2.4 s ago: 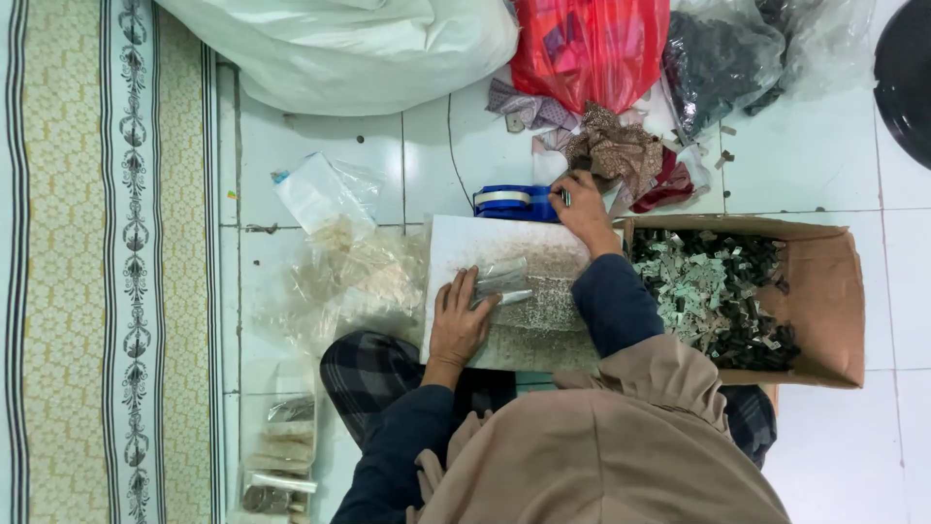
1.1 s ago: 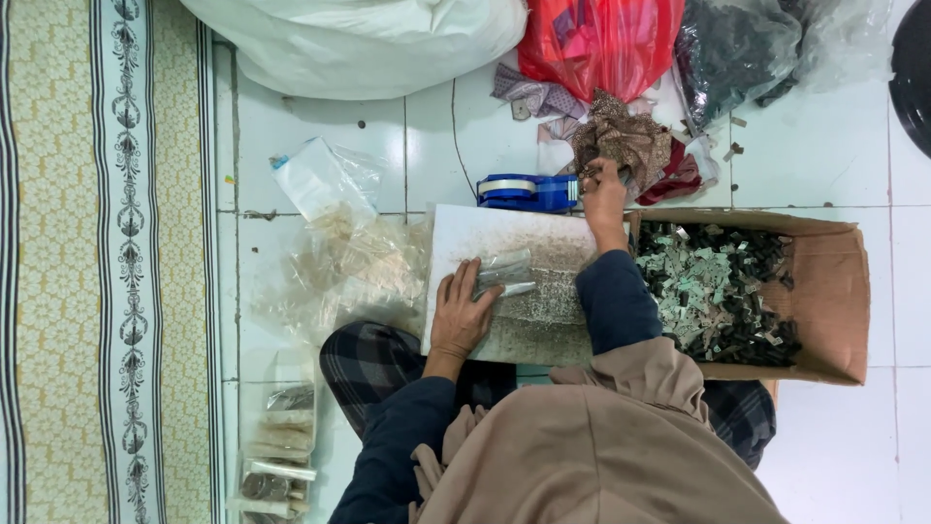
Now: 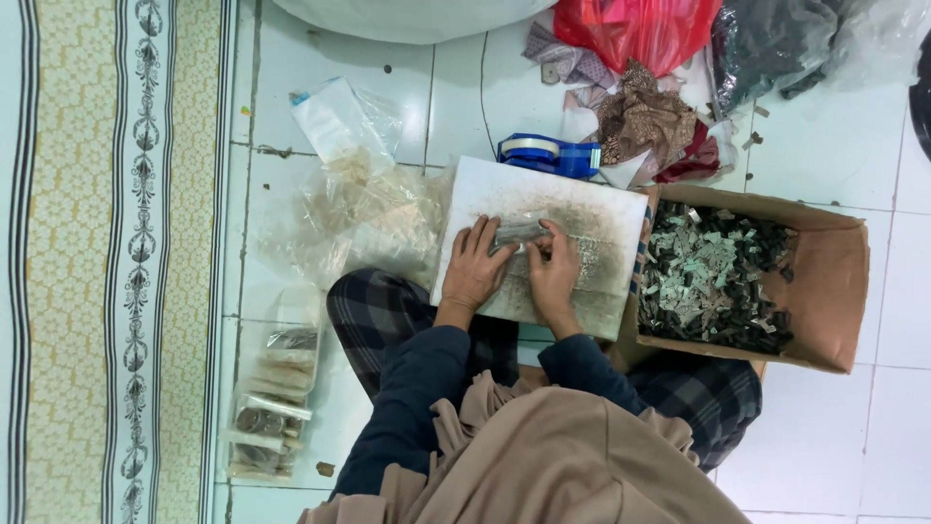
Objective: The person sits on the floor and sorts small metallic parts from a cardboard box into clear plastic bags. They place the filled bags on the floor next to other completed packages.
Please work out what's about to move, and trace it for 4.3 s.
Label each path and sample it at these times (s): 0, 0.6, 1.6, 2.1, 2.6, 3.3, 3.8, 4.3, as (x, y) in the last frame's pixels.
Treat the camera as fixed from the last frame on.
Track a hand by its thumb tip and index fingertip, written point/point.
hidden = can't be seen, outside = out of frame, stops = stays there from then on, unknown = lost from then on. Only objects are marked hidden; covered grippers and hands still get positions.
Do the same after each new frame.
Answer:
clear plastic packet of metal parts: (519, 233) (527, 239) (291, 359) (291, 351) (282, 351) stops
brown patterned cloth: (643, 119) (643, 119) (643, 119) (643, 119) (643, 119) (650, 125) (645, 112) (740, 280)
left hand: (511, 252)/(514, 247) (517, 254)/(512, 248) (267, 363)/(271, 355) (277, 361)/(282, 353) (460, 270)/(476, 262) (560, 285)/(567, 275) (563, 292)/(562, 279) (566, 290)/(567, 265)
right hand: (527, 243)/(540, 220) (527, 246)/(553, 216) (303, 355)/(294, 354) (314, 370)/(300, 366) (480, 276)/(475, 263) (625, 174)/(628, 173) (647, 125)/(663, 108) (852, 346)/(874, 308)

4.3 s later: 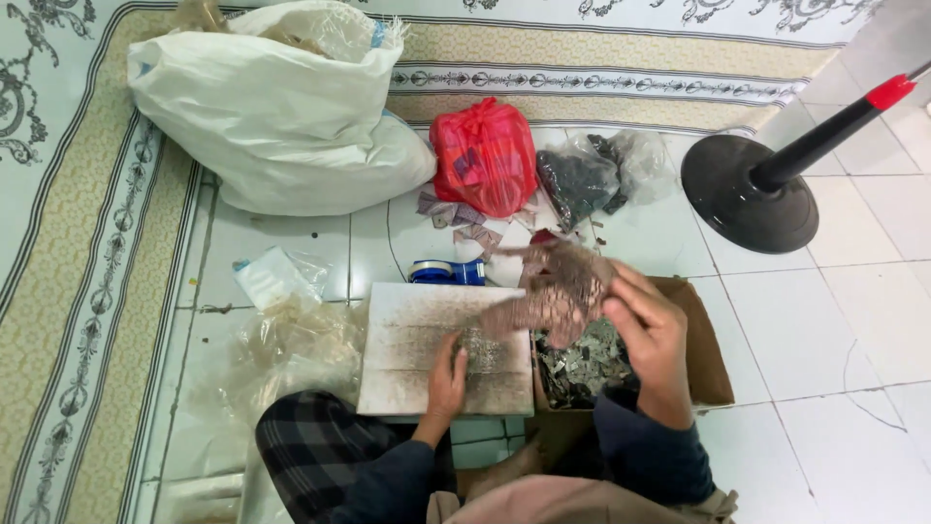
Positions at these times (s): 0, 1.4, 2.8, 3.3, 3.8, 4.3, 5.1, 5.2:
brown patterned cloth: (556, 295) (487, 381) (544, 269) (482, 253) (478, 240) (513, 225) (518, 234) (514, 226)
left hand: (463, 352)/(462, 334) (472, 378)/(484, 371) (543, 287)/(561, 277) (475, 256)/(467, 235) (474, 233)/(477, 237) (512, 229)/(510, 230) (495, 240)/(509, 223) (499, 249)/(504, 218)
right hand: (601, 300)/(599, 272) (526, 434)/(494, 407) (581, 327)/(573, 285) (516, 249)/(492, 251) (483, 218)/(477, 228) (523, 210)/(513, 220) (524, 226)/(527, 217) (523, 232)/(530, 210)

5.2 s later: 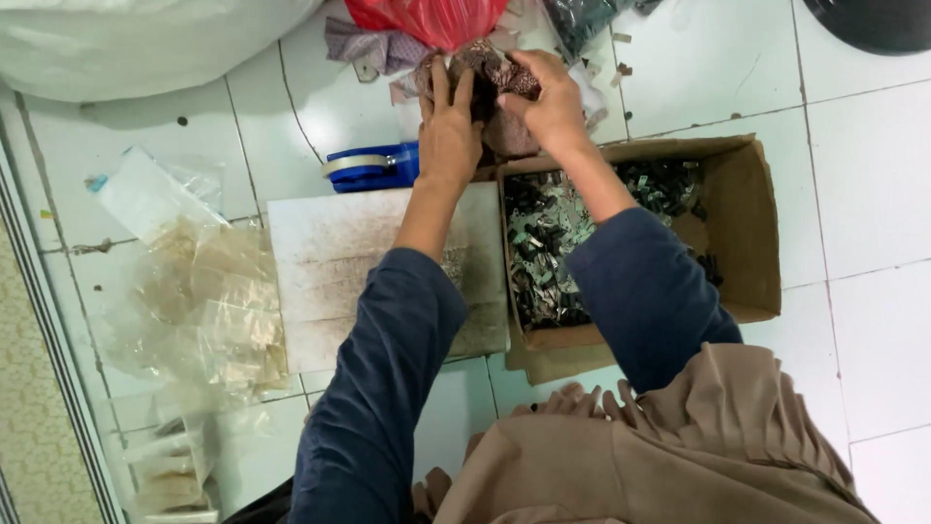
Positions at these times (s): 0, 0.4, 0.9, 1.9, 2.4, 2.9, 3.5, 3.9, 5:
brown patterned cloth: (487, 80) (488, 99) stops
small bunch of flat metal parts: hidden hidden hidden hidden hidden (553, 216) (433, 224) (399, 236) (396, 230)
left hand: (464, 126)/(467, 69) (564, 201)/(572, 175) (551, 248)/(557, 241) (561, 217)/(569, 197) (551, 217)/(560, 198) (535, 217)/(542, 199) (436, 229)/(429, 220) (393, 235)/(387, 213) (557, 224)/(559, 213)
right hand: (498, 99)/(510, 51) (653, 172)/(659, 154) (585, 256)/(582, 243) (600, 231)/(603, 223) (572, 227)/(572, 223) (580, 220)/(581, 217) (444, 236)/(441, 233) (409, 244)/(425, 254) (580, 225)/(582, 206)

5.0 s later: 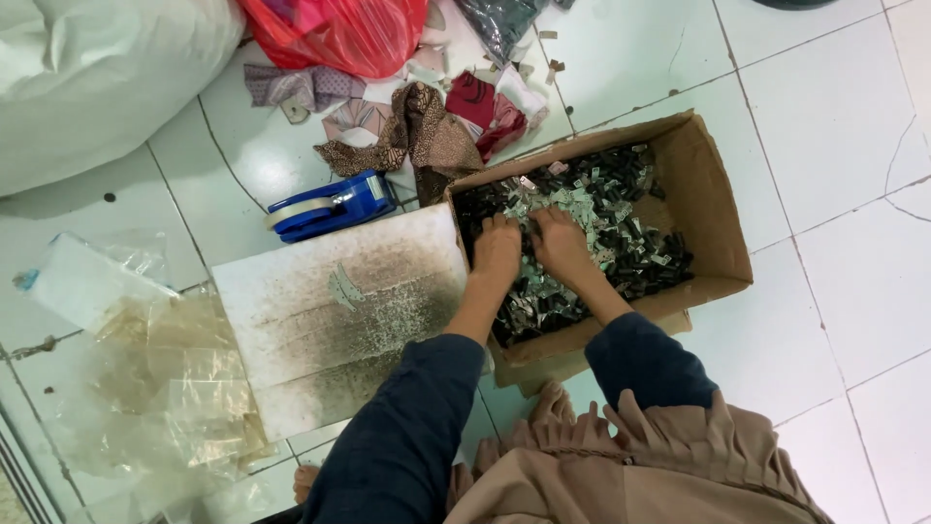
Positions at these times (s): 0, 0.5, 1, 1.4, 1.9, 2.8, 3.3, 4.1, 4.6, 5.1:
small bunch of flat metal parts: hidden (536, 232) (526, 229) (430, 245) (359, 265) (361, 275) stops
small bunch of flat metal parts: hidden hidden hidden hidden hidden hidden hidden (516, 227) (402, 278) (391, 276)
left hand: (510, 239)/(510, 228) (526, 238)/(522, 233) (523, 232)/(520, 220) (414, 243)/(416, 230) (351, 275)/(339, 263) (538, 254)/(557, 225) (535, 251)/(541, 243) (510, 236)/(503, 206) (403, 287)/(397, 261) (367, 271)/(359, 254)
right hand: (533, 236)/(530, 217) (546, 237)/(547, 228) (533, 218)/(532, 215) (438, 242)/(427, 225) (371, 271)/(362, 244) (585, 231)/(591, 218) (567, 242)/(564, 227) (527, 222)/(518, 203) (409, 283)/(393, 252) (393, 286)/(384, 262)

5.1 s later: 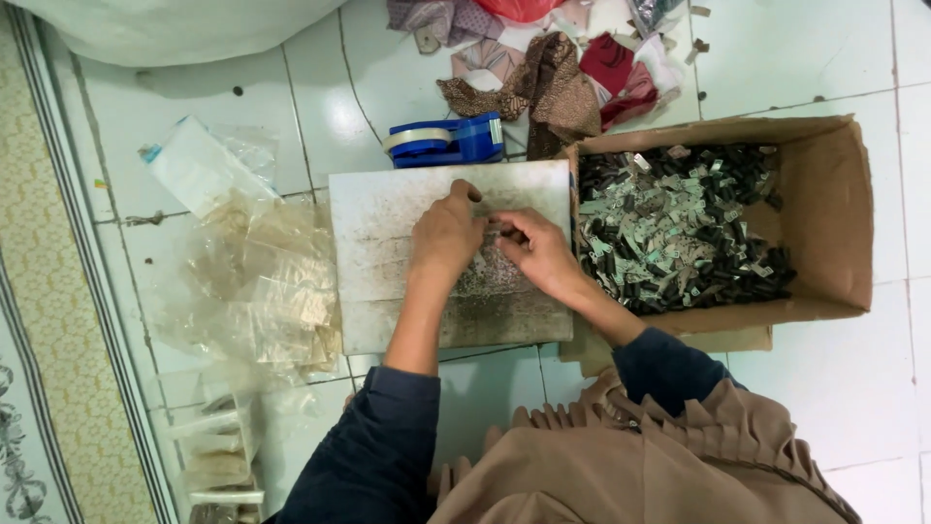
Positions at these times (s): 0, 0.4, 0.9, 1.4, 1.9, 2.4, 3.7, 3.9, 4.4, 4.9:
small bunch of flat metal parts: (490, 233) (452, 256) (452, 256) (452, 256) (452, 256) (452, 256) hidden hidden hidden hidden
small bunch of flat metal parts: hidden hidden hidden hidden (632, 237) (628, 220) (472, 228) stops
left hand: (479, 220)/(472, 202) (620, 224)/(630, 218) (598, 250)/(614, 219) (603, 249)/(605, 229) (621, 241)/(620, 224) (635, 220)/(632, 214) (461, 237)/(451, 211) (464, 228)/(447, 211) (604, 261)/(612, 249) (615, 230)/(620, 207)
right hand: (494, 242)/(491, 216) (628, 216)/(621, 201) (656, 227)/(656, 207) (660, 227)/(663, 227) (664, 219)/(656, 221) (647, 223)/(650, 217) (495, 226)/(485, 215) (524, 211)/(516, 190) (613, 247)/(607, 232) (631, 237)/(633, 234)

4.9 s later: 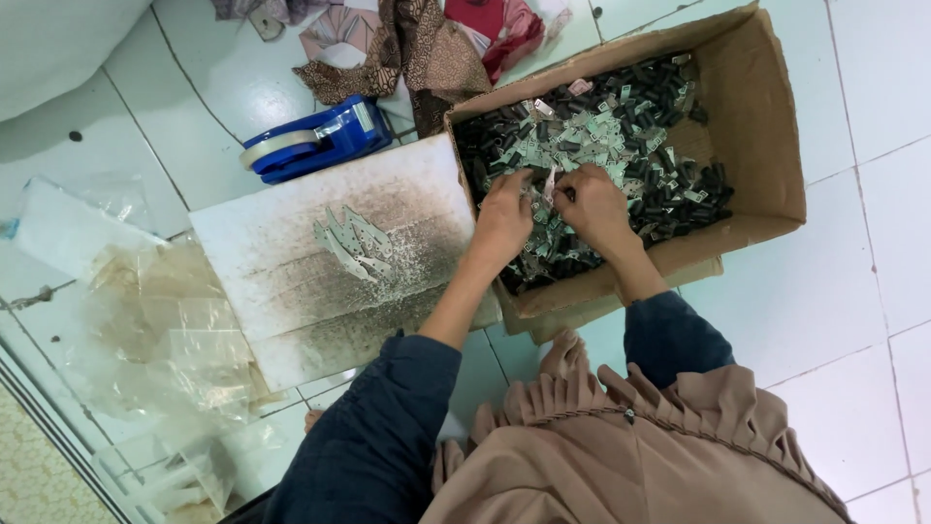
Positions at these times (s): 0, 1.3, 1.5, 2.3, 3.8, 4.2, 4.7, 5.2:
small bunch of flat metal parts: (337, 237) (337, 237) (337, 237) (337, 237) (337, 237) (337, 237) (373, 277) (274, 318)
small bunch of flat metal parts: (548, 186) (373, 245) (371, 257) hidden hidden hidden hidden hidden
empty clear plastic bag: hidden hidden hidden (220, 280) (232, 265) (152, 192) (263, 317) (289, 334)
left hand: (527, 198)/(529, 169) (371, 253)/(374, 238) (366, 267)/(368, 251) (227, 288)/(192, 277) (197, 279)/(163, 235) (20, 137)/(40, 99) (188, 311)/(228, 295) (236, 333)/(256, 304)
right hand: (556, 194)/(559, 190) (384, 257)/(390, 248) (377, 266)/(381, 257) (206, 301)/(211, 295) (248, 268)/(258, 240) (313, 190)/(332, 190) (366, 253)/(366, 252) (297, 314)/(268, 305)

